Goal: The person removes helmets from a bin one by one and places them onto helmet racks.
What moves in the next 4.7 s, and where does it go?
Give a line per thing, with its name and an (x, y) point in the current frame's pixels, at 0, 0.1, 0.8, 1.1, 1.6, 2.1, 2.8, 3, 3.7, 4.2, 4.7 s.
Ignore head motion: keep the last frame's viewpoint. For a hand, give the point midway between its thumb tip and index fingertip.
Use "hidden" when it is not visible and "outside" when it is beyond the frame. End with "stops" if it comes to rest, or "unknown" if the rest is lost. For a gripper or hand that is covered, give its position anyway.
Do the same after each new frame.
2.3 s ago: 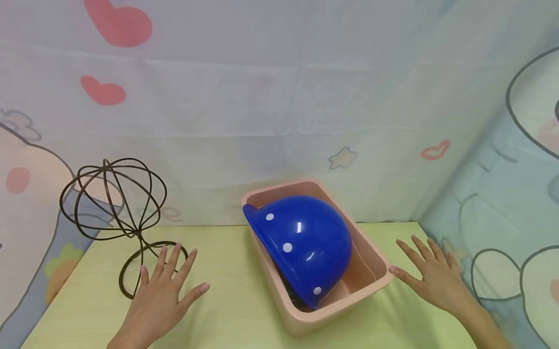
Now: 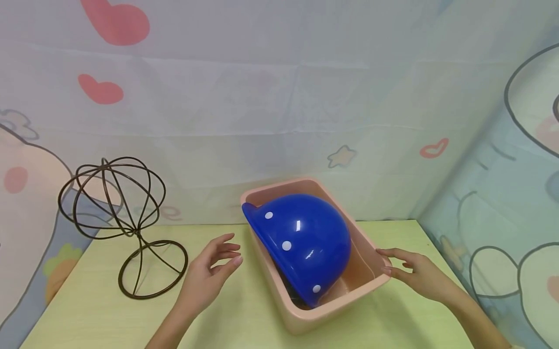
left hand: (241, 242) (243, 242) (260, 242) (264, 241) (268, 239) (272, 239) (269, 239) (272, 240) stops

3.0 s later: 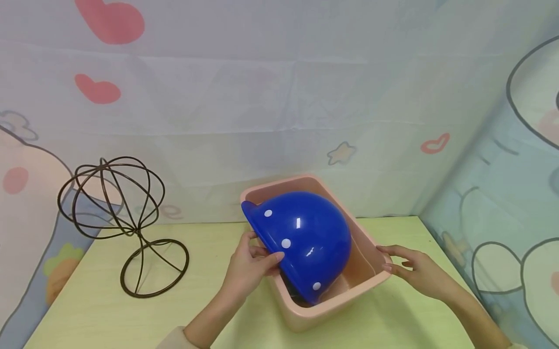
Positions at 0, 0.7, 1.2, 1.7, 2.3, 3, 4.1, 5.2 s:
blue safety helmet: (303, 239) (303, 240) (303, 240) (304, 241) (304, 242) (305, 241) (306, 239) (308, 222)
left hand: (271, 238) (276, 237) (277, 237) (276, 237) (275, 236) (276, 235) (282, 238) (276, 227)

